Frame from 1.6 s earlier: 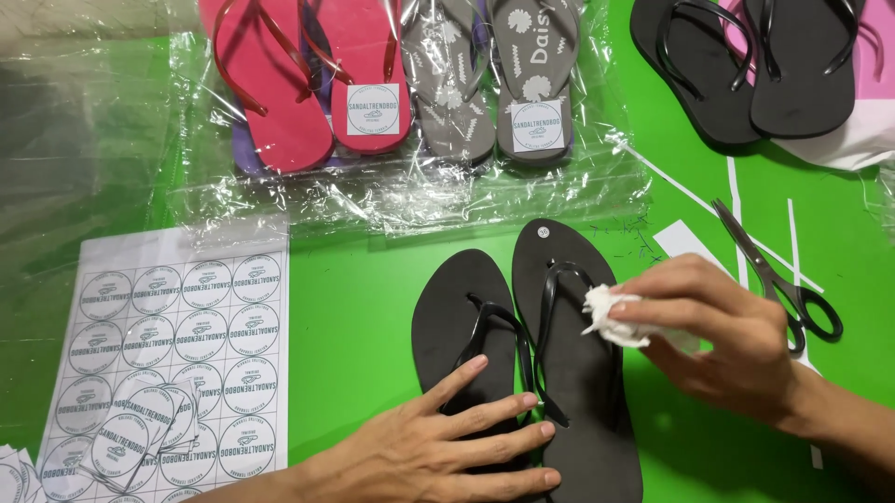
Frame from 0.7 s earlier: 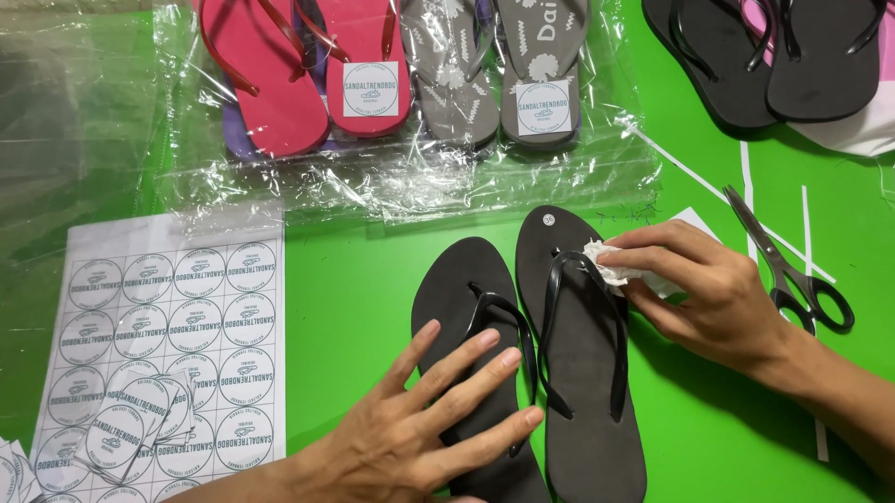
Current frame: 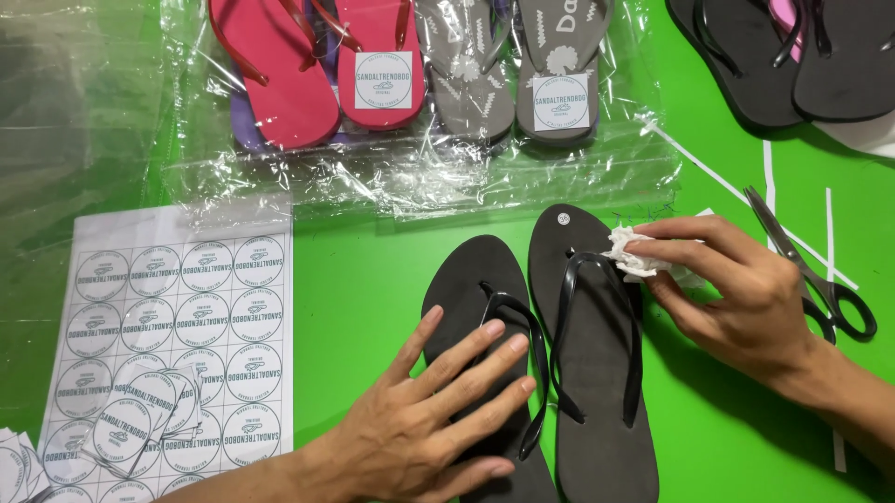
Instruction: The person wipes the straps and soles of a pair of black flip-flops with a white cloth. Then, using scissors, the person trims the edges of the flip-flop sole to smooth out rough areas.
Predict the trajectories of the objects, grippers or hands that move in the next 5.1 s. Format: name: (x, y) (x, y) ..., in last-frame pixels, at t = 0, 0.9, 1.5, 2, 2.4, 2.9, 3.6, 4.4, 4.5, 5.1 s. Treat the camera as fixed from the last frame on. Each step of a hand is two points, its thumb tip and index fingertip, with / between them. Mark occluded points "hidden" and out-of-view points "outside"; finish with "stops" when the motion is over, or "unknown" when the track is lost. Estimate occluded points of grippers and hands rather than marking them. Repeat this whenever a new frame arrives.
crumpled white cloth: (636, 254) (631, 236) outside outside stops
black-handled scissors: (803, 270) (803, 270) (803, 270) (803, 270) (803, 270) (803, 270) (806, 270) (856, 246) (885, 224) (776, 250)
black flip-flop with round size sticker: (594, 352) (594, 352) (594, 352) (594, 352) (594, 352) (594, 352) (594, 352) (597, 340) (562, 332) (542, 330)
plain black flip-flop: (487, 370) (487, 370) (487, 370) (504, 380) (476, 381) (471, 382) (472, 408) stops
left hand: (515, 469)/(532, 384) (506, 452)/(559, 428) (520, 461)/(566, 430) (488, 397)/(499, 330) (422, 367)/(483, 319) (425, 337)/(445, 295) (579, 338)/(570, 268) (585, 258)/(611, 251) (570, 241)/(596, 229) (538, 226)/(564, 170)
right hand: (649, 269)/(635, 246) (649, 255)/(633, 229) outside (874, 202)/(858, 176) (711, 307)/(697, 250) (826, 302)/(848, 286) (799, 307)/(822, 259) (866, 282)/(843, 237) (883, 263)/(865, 212) (714, 311)/(752, 216)

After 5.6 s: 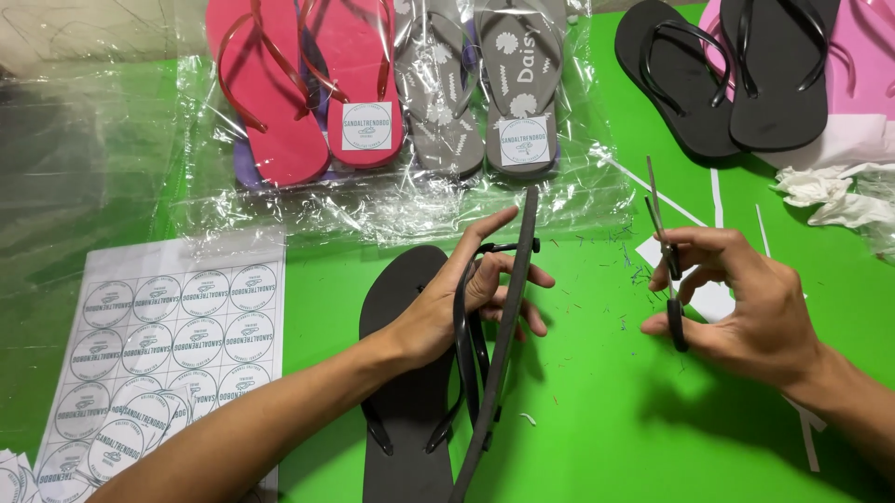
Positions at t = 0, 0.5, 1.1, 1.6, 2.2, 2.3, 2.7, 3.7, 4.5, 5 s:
black-handled scissors: (667, 258) (719, 257) (633, 291) (578, 319) (608, 324) (615, 321) (634, 325) (759, 270) (845, 197) (743, 274)
black flip-flop with round size sticker: (501, 342) (462, 344) (442, 340) (470, 328) (532, 329) (538, 327) (545, 312) (544, 277) (529, 275) (488, 258)
left hand: (495, 267)/(519, 207) (485, 281)/(519, 225) (457, 265)/(472, 247) (487, 248)/(493, 253) (502, 259)/(472, 197) (501, 265)/(458, 195) (510, 266)/(457, 190) (518, 298)/(501, 224) (495, 273)/(501, 251) (538, 322)/(525, 301)
right hand: (644, 331)/(670, 236) (655, 304)/(686, 243) (621, 356)/(622, 280) (607, 379)/(601, 300) (629, 429)/(594, 330) (616, 435)/(594, 335) (582, 416)/(596, 351) (630, 333)/(656, 279) (678, 310)/(693, 254) (622, 334)/(655, 287)

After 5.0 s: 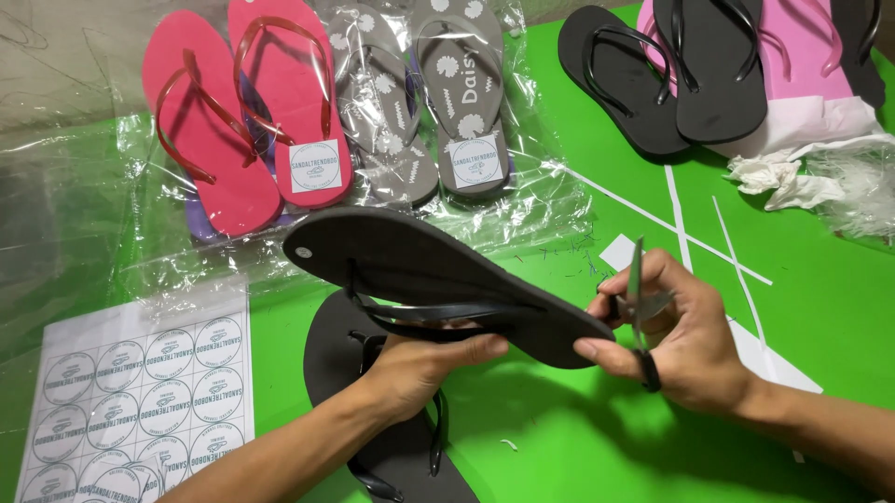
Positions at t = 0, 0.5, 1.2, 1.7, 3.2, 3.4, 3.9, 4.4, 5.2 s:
black-handled scissors: (639, 316) (638, 286) (632, 308) (632, 307) (621, 313) stops
black flip-flop with round size sticker: (447, 285) (393, 288) (388, 296) (386, 297) (387, 308) (387, 310) (388, 313) stops
left hand: (503, 346)/(492, 322) (466, 309)/(459, 296) (467, 311)/(466, 291) (465, 310)/(464, 294) (461, 311)/(465, 304) (461, 316)/(464, 305) (457, 321)/(466, 305) (457, 319)/(469, 307) (462, 325)/(472, 312)
right hand: (585, 350)/(611, 299) (635, 363)/(630, 270) (641, 370)/(650, 295) (639, 360)/(665, 294) (627, 369)/(649, 300) (631, 340)/(653, 300) (626, 375)/(647, 307) (626, 361)/(652, 307) (631, 335)/(649, 308)

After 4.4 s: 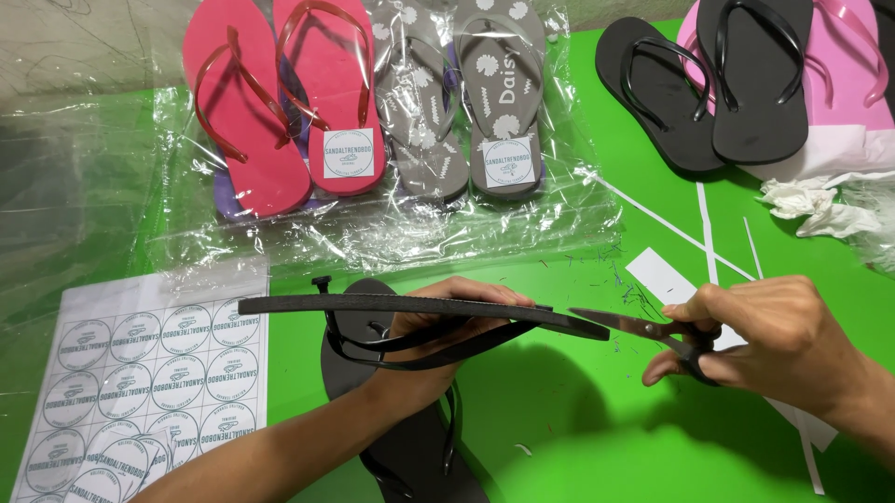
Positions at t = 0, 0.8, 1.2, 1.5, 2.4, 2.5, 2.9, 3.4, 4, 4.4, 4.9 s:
black-handled scissors: (649, 330) (645, 331) (642, 337) (642, 338) (640, 342) (640, 339) (635, 345) (642, 339) (632, 359) (628, 360) (623, 360)
black flip-flop with round size sticker: (424, 309) (427, 311) (430, 314) (432, 314) (438, 314) (438, 314) (440, 316) (443, 315) (464, 322) stops
left hand: (492, 320)/(506, 309) (498, 326)/(509, 314) (500, 329)/(511, 315) (502, 331)/(514, 318) (506, 338)/(517, 321) (504, 336)/(517, 323) (509, 340)/(520, 326) (512, 341)/(523, 327) (497, 350)/(519, 335) (486, 347)/(520, 335) (504, 359)/(524, 339)
right hand: (651, 377)/(683, 324) (658, 352)/(681, 326) (642, 396)/(676, 333) (679, 334)/(677, 331) (639, 389)/(677, 341) (644, 360)/(680, 340) (640, 408)/(671, 346) (639, 399)/(668, 336) (632, 434)/(646, 352) (630, 417)/(653, 355) (627, 397)/(647, 352)

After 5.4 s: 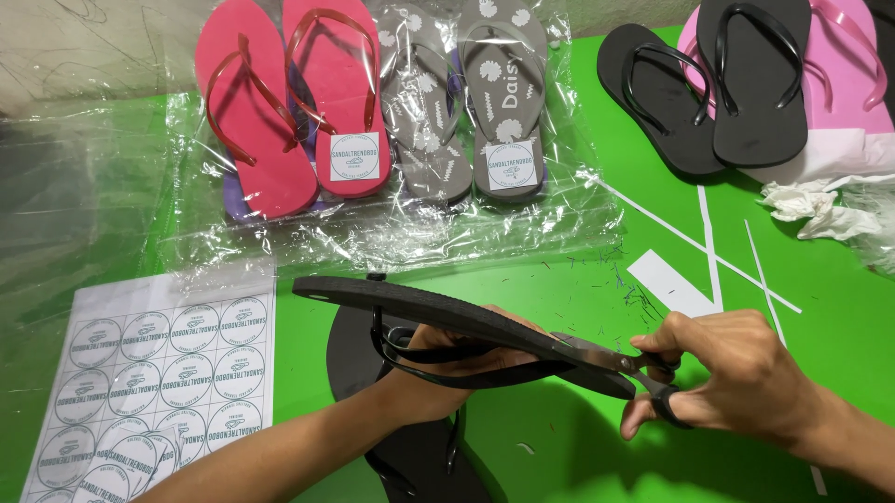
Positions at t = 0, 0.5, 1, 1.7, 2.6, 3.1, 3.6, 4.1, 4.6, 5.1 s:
black flip-flop with round size sticker: (467, 326) (469, 328) (480, 328) stops
left hand: (516, 361)/(534, 341) (493, 349)/(524, 339) (506, 366)/(528, 347) (518, 374)/(534, 352) (527, 384)/(540, 359) (532, 382)/(543, 362) (531, 384)/(541, 367) (533, 384)/(544, 364) (537, 385)/(548, 357) (535, 386)/(548, 353)
right hand: (626, 426)/(649, 355) (623, 424)/(652, 367) (630, 433)/(654, 365) (623, 412)/(647, 354) (621, 405)/(645, 345) (610, 383)/(646, 349) (611, 388)/(641, 334) (605, 380)/(635, 334) (603, 377)/(631, 347) (604, 384)/(633, 340)

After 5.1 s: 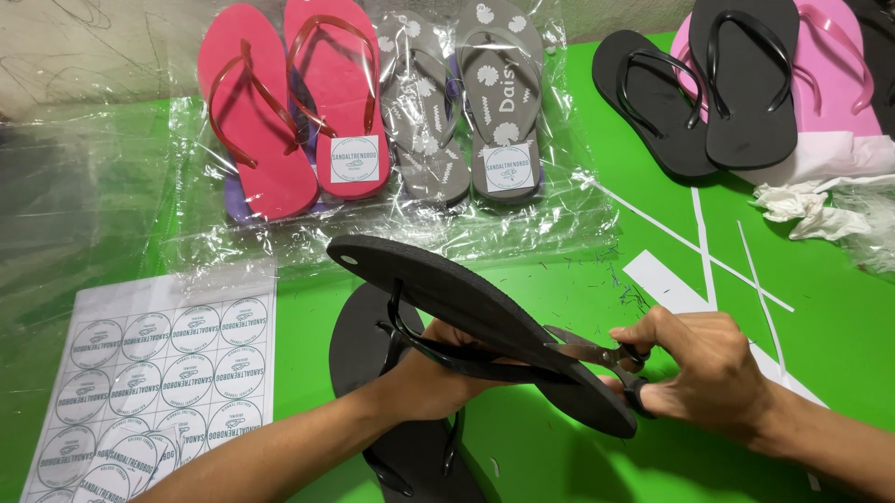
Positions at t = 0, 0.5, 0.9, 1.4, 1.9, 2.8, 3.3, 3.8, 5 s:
black-handled scissors: (608, 356) (603, 355) (610, 357) (599, 351) (598, 353) (607, 342) (606, 348) (608, 349) (644, 351)
black flip-flop with round size sticker: (482, 326) (479, 329) (481, 325) (482, 328) (482, 330) (482, 319) (508, 337) (524, 346) (529, 355)
left hand: (531, 383)/(544, 351) (534, 388)/(548, 347) (532, 387)/(545, 340) (536, 390)/(551, 335) (540, 392)/(556, 331) (464, 321)/(493, 290) (491, 333)/(500, 302) (504, 346)/(506, 313) (506, 359)/(512, 328)
right hand: (599, 382)/(628, 339) (603, 365)/(630, 347) (604, 385)/(627, 340) (608, 357)/(621, 336) (604, 358)/(624, 350) (591, 366)/(625, 342) (604, 378)/(616, 343) (603, 372)/(623, 341) (636, 396)/(649, 354)

